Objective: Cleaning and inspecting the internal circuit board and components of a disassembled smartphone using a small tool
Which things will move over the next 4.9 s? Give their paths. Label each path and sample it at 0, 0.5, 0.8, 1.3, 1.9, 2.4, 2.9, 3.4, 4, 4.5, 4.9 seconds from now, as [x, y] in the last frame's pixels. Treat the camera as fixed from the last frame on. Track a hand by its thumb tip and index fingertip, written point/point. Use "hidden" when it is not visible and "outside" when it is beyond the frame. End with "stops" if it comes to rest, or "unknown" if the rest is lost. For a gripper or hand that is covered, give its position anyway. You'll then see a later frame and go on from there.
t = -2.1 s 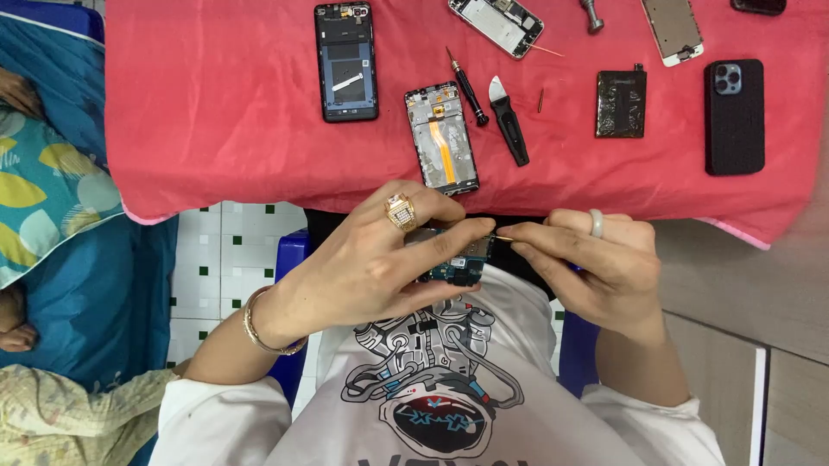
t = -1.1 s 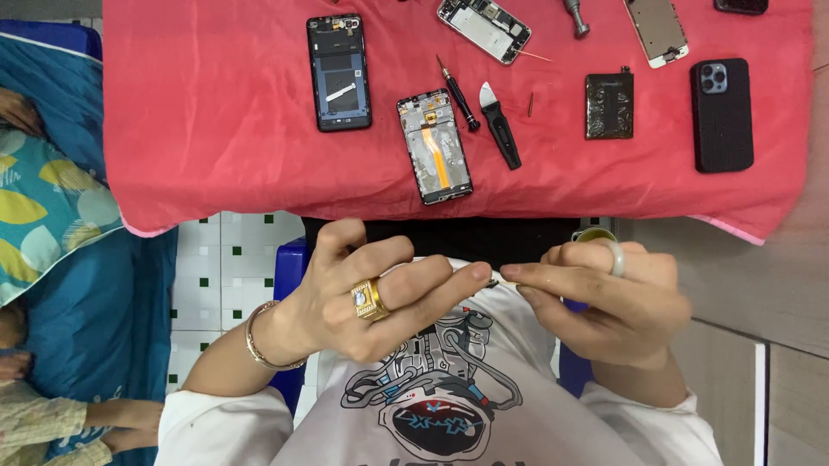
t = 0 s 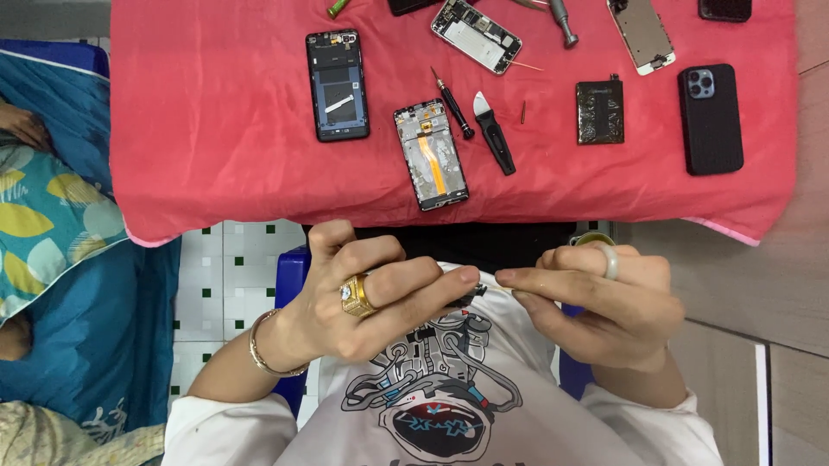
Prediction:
blue-green phone circuit board: [462, 294] [464, 296] [465, 299] [464, 296] [451, 286] [382, 173] [424, 234] [447, 277] [446, 277] [451, 287] [450, 288]
wooden toothpick: [505, 289] [503, 288] [503, 291] [500, 286] [496, 276] [509, 232] [519, 196] [538, 251] [534, 254] [502, 271] [501, 273]
left hand: [456, 285]/[468, 269] [460, 288]/[473, 272] [462, 295]/[473, 270] [466, 301]/[474, 268] [465, 299]/[466, 259] [391, 197]/[399, 148] [451, 268]/[449, 202] [478, 308]/[471, 237] [475, 307]/[470, 237] [473, 313]/[475, 251] [475, 315]/[480, 255]
right hand: [508, 277]/[510, 273] [506, 280]/[503, 271] [505, 278]/[501, 273] [503, 281]/[497, 267] [502, 271]/[493, 256] [517, 207]/[501, 203] [538, 180]/[521, 181] [554, 255]/[535, 247] [545, 260]/[524, 251] [505, 268]/[516, 256] [505, 270]/[517, 259]

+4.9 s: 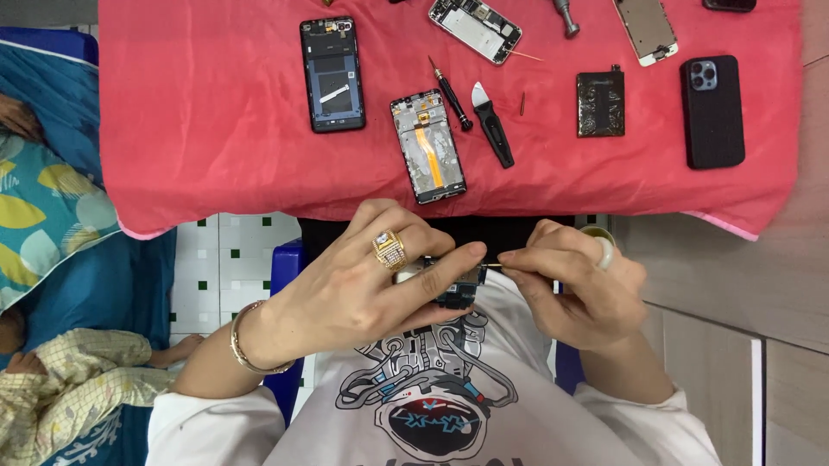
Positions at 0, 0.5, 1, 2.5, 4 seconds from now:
blue-green phone circuit board: [448, 281] [445, 276] [435, 268] [463, 195] [488, 260]
wooden toothpick: [500, 265] [494, 257] [485, 251] [549, 129] [549, 129]
left hand: [473, 308]/[479, 247] [469, 303]/[474, 239] [459, 295]/[466, 233] [479, 240]/[455, 161] [459, 256]/[459, 232]
right hand: [504, 262]/[517, 251] [494, 258]/[507, 246] [484, 252]/[496, 241] [453, 248]/[475, 171] [520, 279]/[473, 263]

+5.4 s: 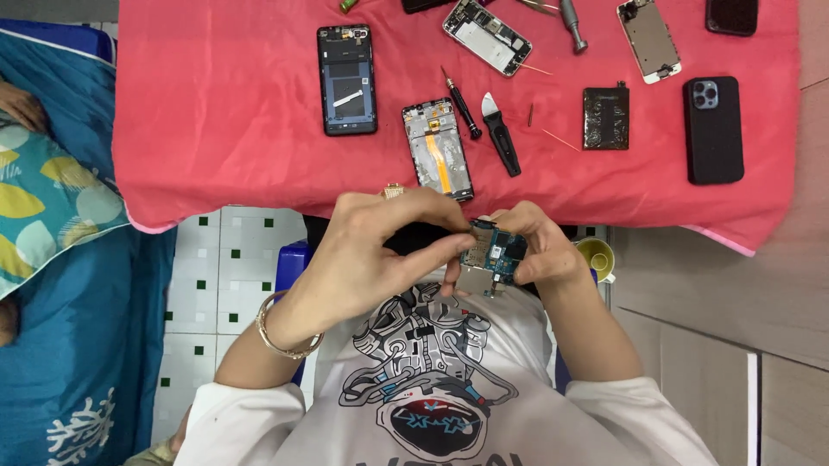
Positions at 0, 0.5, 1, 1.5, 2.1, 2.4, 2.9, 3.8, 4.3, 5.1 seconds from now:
blue-green phone circuit board: [490, 258] [501, 259] [499, 264] [502, 265] [505, 251] [501, 252] [497, 266] [493, 260] [490, 259] [490, 267]
left hand: [470, 248]/[464, 221] [486, 317]/[496, 215] [500, 310]/[491, 214] [498, 324]/[491, 213] [498, 330]/[477, 213] [500, 309]/[472, 211] [491, 322]/[465, 223] [489, 306]/[460, 217] [485, 301]/[460, 222] [480, 312]/[459, 230]
right hand: [518, 279]/[474, 270] [531, 271]/[470, 256] [535, 273]/[466, 262] [536, 259]/[464, 255] [539, 251]/[464, 236] [536, 250]/[461, 238] [530, 266]/[456, 254] [528, 261]/[481, 223] [523, 266]/[489, 223] [522, 276]/[489, 228]

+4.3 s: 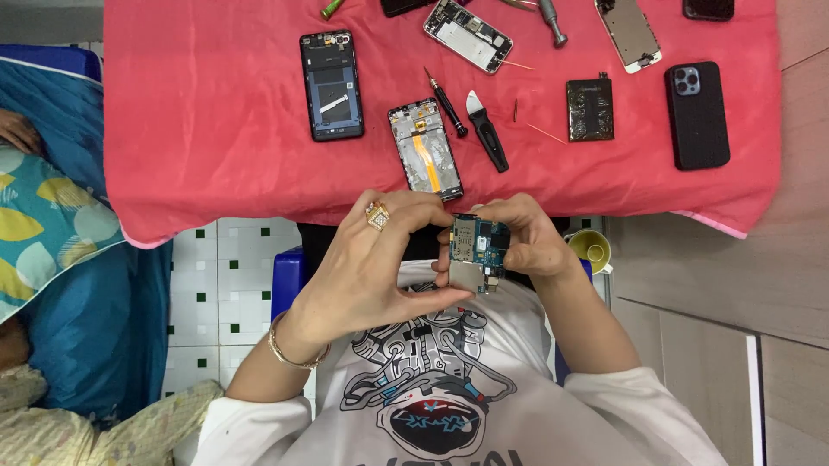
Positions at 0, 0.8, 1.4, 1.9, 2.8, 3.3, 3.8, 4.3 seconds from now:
blue-green phone circuit board: [475, 254] [475, 261] [480, 276] [487, 262] [480, 256] [468, 262] [475, 259] [473, 267]
left hand: [472, 295]/[441, 218] [467, 306]/[441, 226] [483, 322]/[460, 228] [485, 314]/[450, 220] [477, 297]/[443, 218] [468, 303]/[428, 225] [468, 305]/[436, 216] [478, 308]/[451, 217]
right hand: [509, 259]/[474, 218] [508, 269]/[473, 223] [514, 275]/[453, 254] [520, 263]/[452, 250] [513, 260]/[464, 221] [497, 268]/[442, 246] [510, 265]/[465, 220] [509, 265]/[453, 236]

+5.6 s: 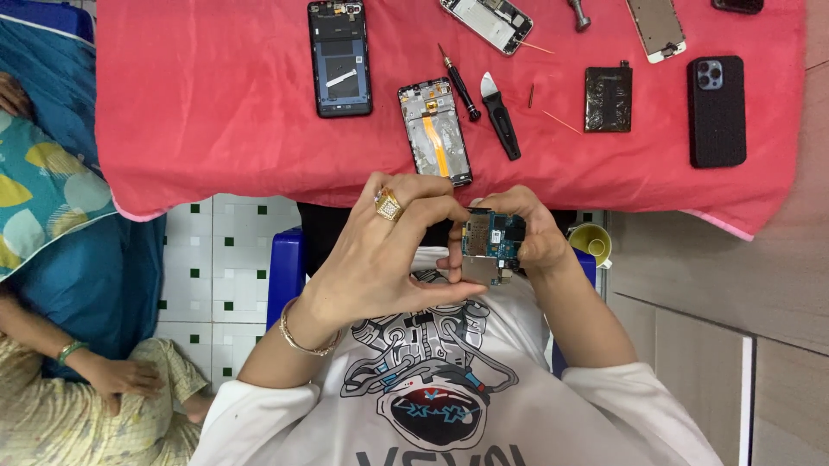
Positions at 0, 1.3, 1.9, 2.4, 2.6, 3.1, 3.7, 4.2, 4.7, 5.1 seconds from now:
blue-green phone circuit board: [491, 247] [501, 258] [493, 265] [485, 264] [471, 225] [463, 188] [446, 209] [450, 230] [467, 227] [470, 231]
left hand: [486, 291]/[458, 210] [490, 285]/[469, 223] [479, 302]/[458, 231] [484, 295]/[475, 213] [472, 285]/[456, 162] [470, 232]/[471, 161] [460, 266]/[447, 153] [439, 302]/[466, 178] [449, 285]/[463, 178] [443, 293]/[460, 182]
right hand: [521, 253]/[475, 210] [526, 279]/[485, 229] [520, 284]/[486, 233] [516, 271]/[482, 225] [488, 253]/[465, 195] [454, 216]/[470, 166] [474, 228]/[474, 193] [461, 257]/[472, 242] [477, 250]/[467, 250] [475, 249]/[472, 256]

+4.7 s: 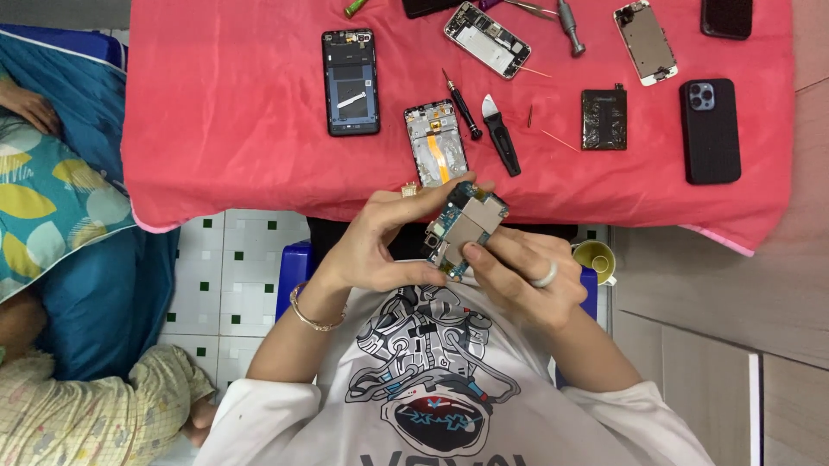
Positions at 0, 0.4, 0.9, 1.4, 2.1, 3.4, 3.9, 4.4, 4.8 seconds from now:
blue-green phone circuit board: [464, 230] [467, 234] [462, 235] [471, 221] [492, 181] [492, 133] [495, 136] [493, 140] [483, 141]
small white L-shaped piece: hidden hidden hidden hidden [461, 206] [379, 158] stops
left hand: [448, 285]/[460, 185] [442, 291]/[458, 189] [438, 286]/[459, 190] [443, 266]/[462, 177] [464, 218]/[459, 203] [455, 380]/[485, 332] unknown
right hand: [474, 252]/[464, 252] [472, 252]/[469, 258] [465, 248]/[467, 255] [477, 241]/[476, 246] [488, 202]/[493, 204] [499, 144]/[506, 137] [503, 148]/[512, 142] [503, 152]/[510, 146] [485, 152]/[495, 145]

